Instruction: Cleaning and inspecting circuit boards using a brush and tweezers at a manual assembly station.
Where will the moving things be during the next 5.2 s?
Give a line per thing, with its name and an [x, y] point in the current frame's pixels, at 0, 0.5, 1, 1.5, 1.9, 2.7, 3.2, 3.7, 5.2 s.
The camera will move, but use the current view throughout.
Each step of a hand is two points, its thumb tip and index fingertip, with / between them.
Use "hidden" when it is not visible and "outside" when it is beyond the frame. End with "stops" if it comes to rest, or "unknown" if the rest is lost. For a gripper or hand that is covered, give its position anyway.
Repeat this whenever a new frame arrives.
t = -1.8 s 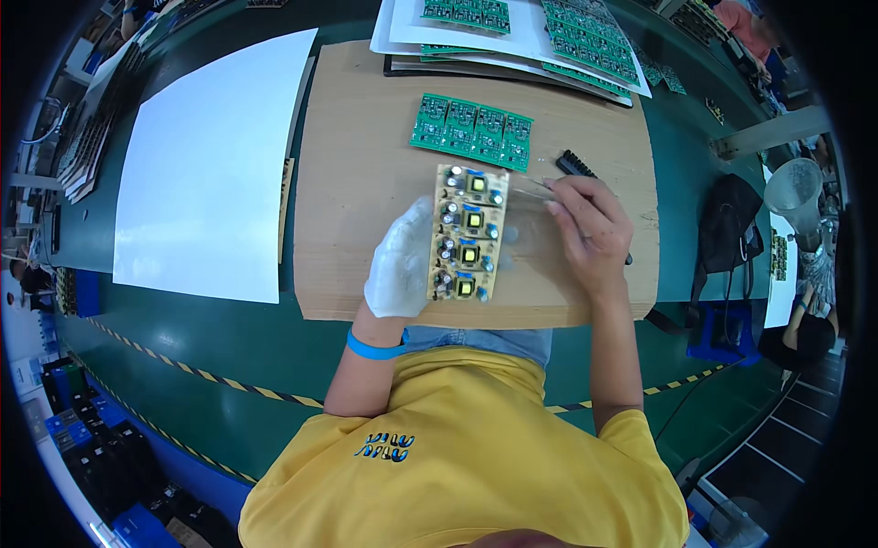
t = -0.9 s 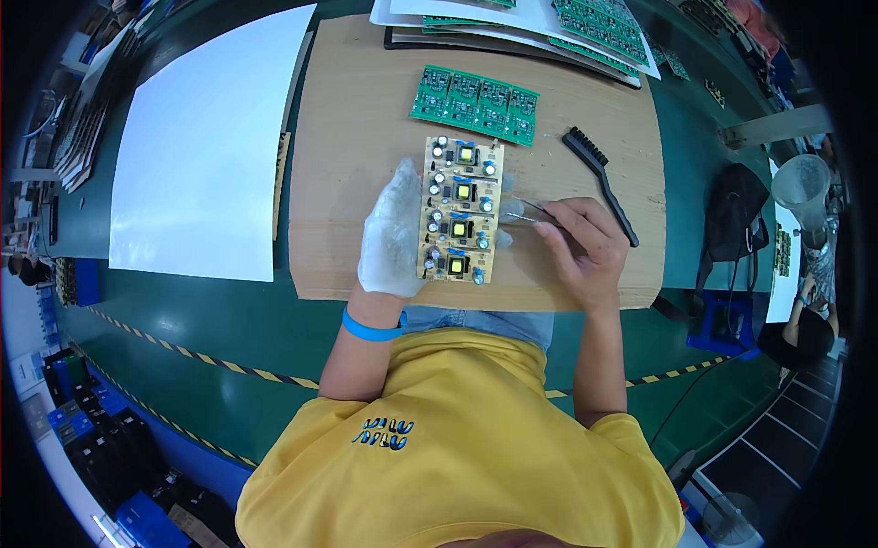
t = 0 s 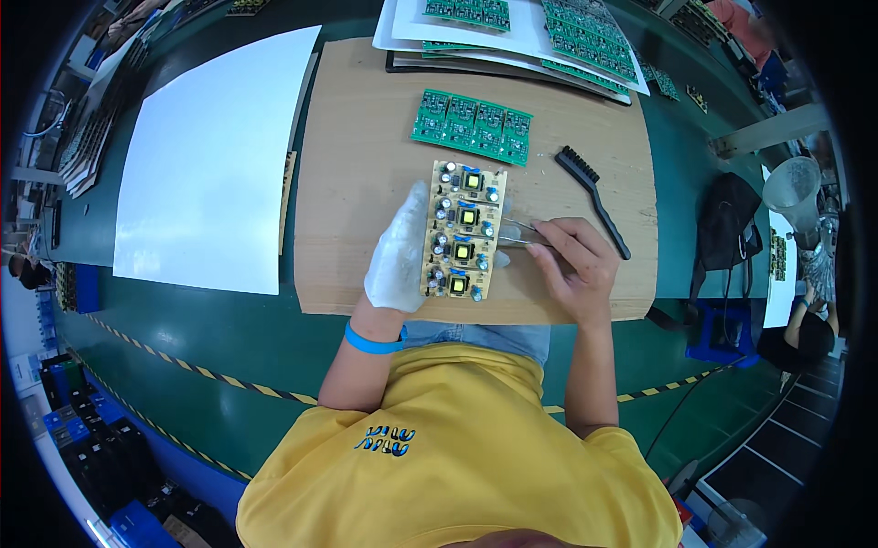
four-unit circuit board panel: [464, 230] [463, 232] [524, 246] [570, 212] [468, 83] [467, 99] [463, 41] [471, 26] [471, 26]
metal tweezers: [528, 236] [638, 190] stops
four-unit circuit board panel: hidden hidden [639, 56] [639, 56] [639, 56] [639, 56] [639, 56] hidden [619, 47]
four-unit circuit board panel: [466, 12] [466, 12] [466, 12] [472, 11] [466, 13] outside stops
left hand: [411, 187]/[474, 185] [429, 188]/[481, 184] [531, 253]/[512, 196] [478, 37]/outside [475, 43]/outside [476, 6]/outside [388, 7]/[381, 3] [381, 15]/[377, 11] [381, 17]/[385, 9]
right hand: [532, 245]/[540, 226] [638, 193]/[644, 180] [564, 244]/[488, 215] [605, 223]/[554, 188] [500, 93]/[491, 85] [482, 107]/[485, 102] [473, 79]/[470, 41] [573, 12]/outside [623, 56]/[639, 52]

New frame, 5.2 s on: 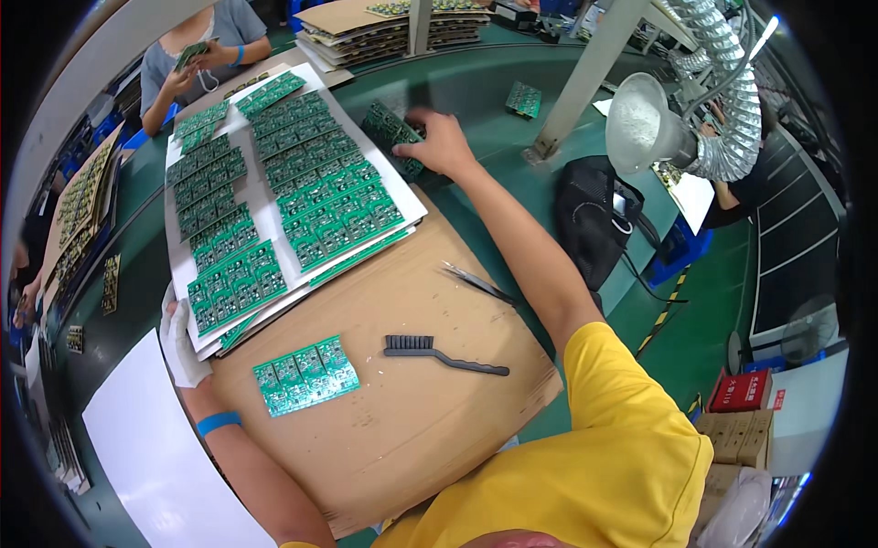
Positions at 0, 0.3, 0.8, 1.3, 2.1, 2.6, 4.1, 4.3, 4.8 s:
black cleaning brush: [443, 358] [443, 358] [443, 358] [443, 358] [443, 358] [443, 358] [395, 411] [385, 417] [374, 444]
four-unit circuit board panel: [391, 133] [405, 81] [291, 246] [259, 277] [280, 472] [349, 470] [328, 430] [335, 442] [353, 461]
left hand: [182, 300]/[182, 277] [166, 300]/[168, 285] [314, 286]/[218, 201] [259, 274]/[187, 221] [243, 486]/[191, 450] [367, 498]/[295, 442] [345, 450]/[308, 438] [372, 472]/[310, 443] [396, 478]/[326, 442]
right hand: [396, 146]/[410, 123] [405, 103]/[422, 81] [330, 276]/[318, 230] [304, 325]/[314, 256] [359, 365]/[353, 332] [360, 340]/[347, 314] [417, 411]/[411, 401] [399, 420]/[394, 412] [406, 449]/[368, 441]

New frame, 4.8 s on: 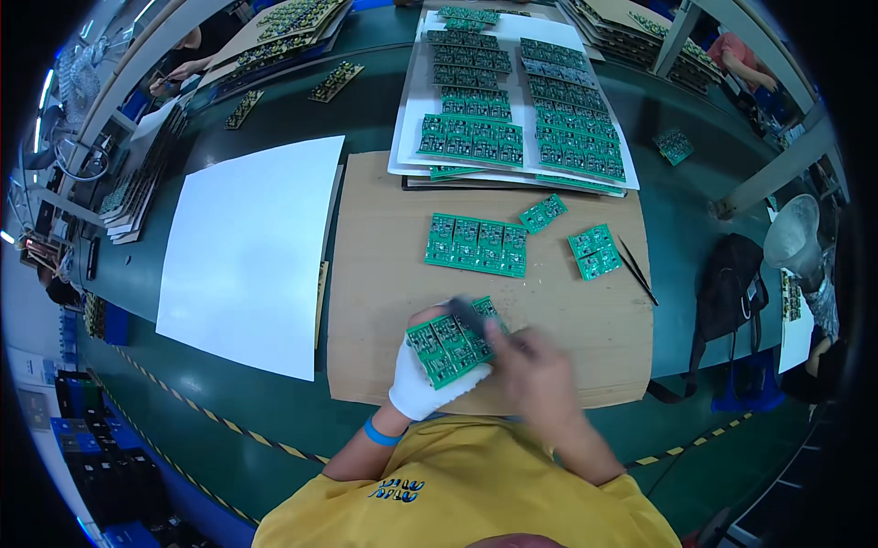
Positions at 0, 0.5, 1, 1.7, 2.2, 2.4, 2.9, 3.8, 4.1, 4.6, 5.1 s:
black cleaning brush: [497, 333] [466, 373] [503, 360] [549, 314] [546, 316] [541, 310] stops
four-unit circuit board panel: [457, 341] [457, 341] [459, 339] [417, 332] [419, 339] [435, 345] [462, 314] [558, 299] [493, 321] [459, 329] [459, 329]
left hand: [486, 377]/[452, 309] [484, 378]/[451, 307] [486, 374]/[452, 308] [436, 376]/[403, 295] [436, 384]/[405, 299] [448, 386]/[429, 309] [438, 342]/[442, 318] [525, 294]/[528, 278] [379, 106]/[375, 107] [411, 123]/[404, 121] [422, 137]/[418, 142]
right hand: [512, 358]/[495, 327] [490, 383]/[467, 361] [516, 377]/[500, 362] [552, 345]/[543, 336] [538, 348]/[538, 322] [475, 375]/[467, 342] [514, 331]/[494, 310] [609, 303]/[563, 281] [508, 364]/[519, 312] [565, 124]/[570, 80] [555, 97]/[557, 76]

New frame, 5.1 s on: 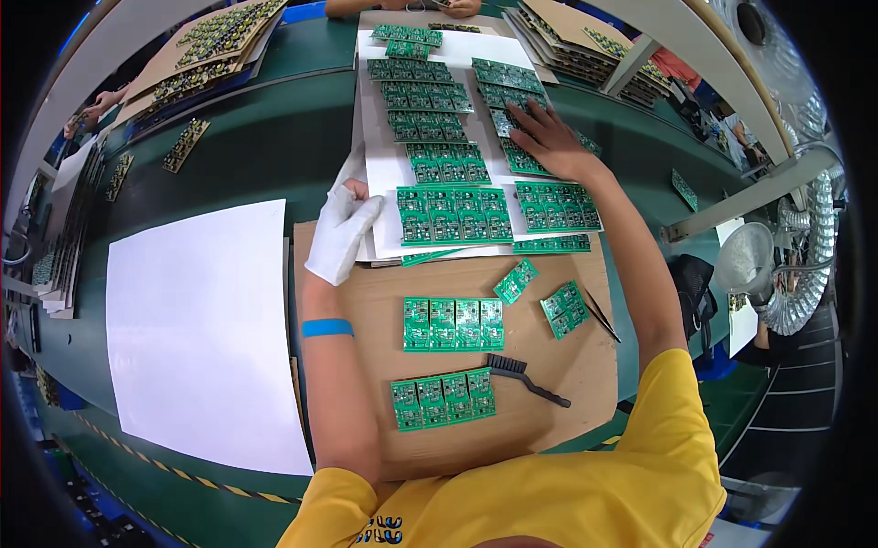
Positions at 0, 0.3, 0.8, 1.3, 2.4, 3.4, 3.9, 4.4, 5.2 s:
black cleaning brush: [527, 379] [527, 379] [527, 379] [527, 379] [527, 379] [527, 379] [550, 375] [487, 430] [529, 387]
four-unit circuit board panel: [443, 399] [443, 399] [443, 399] [456, 393] [547, 165] [547, 165] hidden hidden hidden
four-unit circuit board panel: hidden hidden hidden hidden hidden [481, 425] [454, 429] stops
row of green circuit board panels: [521, 126] [513, 107] [517, 109] stops
left hand: [377, 200]/[371, 205] [377, 200]/[371, 205] [364, 190]/[360, 192] [365, 191]/[362, 196] [356, 195]/[349, 201] [489, 477]/[492, 387] [483, 461]/[459, 400] [480, 456]/[443, 396] [483, 452]/[451, 404]
right hand: [514, 136]/[513, 108] [507, 130]/[494, 99] [500, 145]/[499, 114] [473, 418]/[453, 375] [561, 161]/[566, 134] [512, 411]/[495, 387] [546, 387]/[550, 374] [495, 456]/[472, 448] [539, 405]/[530, 381]

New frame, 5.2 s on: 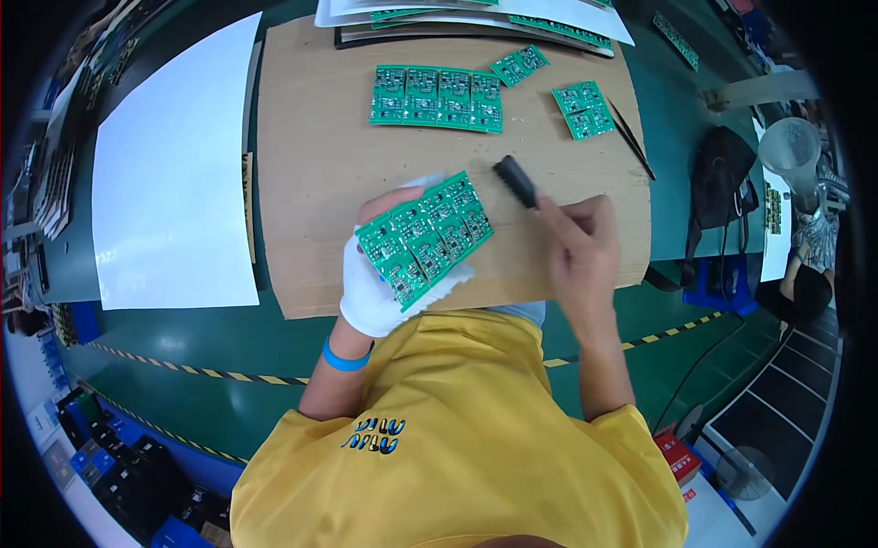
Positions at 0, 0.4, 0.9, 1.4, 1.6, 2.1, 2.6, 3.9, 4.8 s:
black cleaning brush: [538, 205] [560, 188] stops
four-unit circuit board panel: [424, 238] [411, 226] [411, 231] [442, 194] [441, 192] [440, 195] [452, 225] [577, 8] [577, 8]
four-unit circuit board panel: [675, 40] [675, 40] [675, 40] [675, 40] [675, 40] [675, 40] [675, 40] [675, 40] [660, 21]
left hand: [471, 282]/[423, 192] [458, 287]/[406, 174] [450, 303]/[403, 179] [409, 224]/[405, 177] [407, 219]/[407, 177] [400, 219]/[403, 175] [429, 250]/[419, 200] outside/[342, 1] [343, 2]/outside
right hand: [551, 237]/[539, 195] [452, 491]/[429, 506] [536, 418]/[544, 412] [510, 205]/[496, 183] [524, 197]/[497, 180] [531, 196]/[496, 180] [513, 242]/[492, 208] [399, 4]/outside outside

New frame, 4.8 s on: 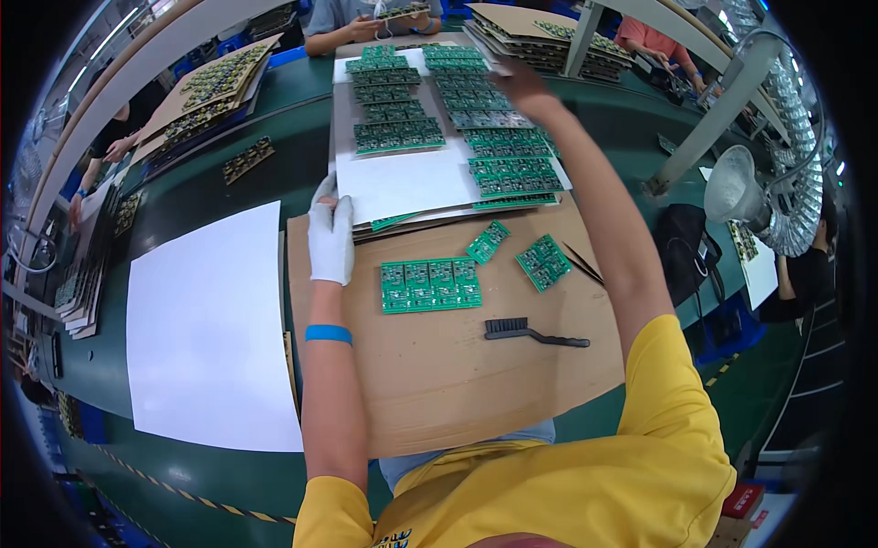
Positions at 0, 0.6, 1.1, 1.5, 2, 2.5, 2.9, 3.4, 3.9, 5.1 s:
black cleaning brush: [535, 334] [535, 334] [536, 332] [538, 330] [470, 401] [476, 413] [546, 345] [566, 330] [566, 330] hidden
four-unit circuit board panel: [592, 158] [595, 148] [418, 385] [433, 381] [462, 379] [462, 378] [457, 381] [458, 387] [469, 396] [494, 345]
left hand: [346, 200]/[344, 195] [365, 239]/[323, 210] [447, 415]/[372, 347] [461, 413]/[401, 348] [486, 407]/[434, 359] [486, 404]/[434, 356] [482, 409]/[428, 355] [472, 428]/[423, 358] [470, 442]/[434, 361] [470, 374]/[457, 329]
right hand: [485, 75]/[492, 52] [601, 185]/[610, 148] [536, 341]/[543, 317] [540, 334]/[542, 327] [489, 403]/[462, 388] [501, 404]/[492, 395] [557, 358]/[539, 338] [482, 408]/[505, 324] [493, 393]/[506, 355] [545, 350]/[516, 306]

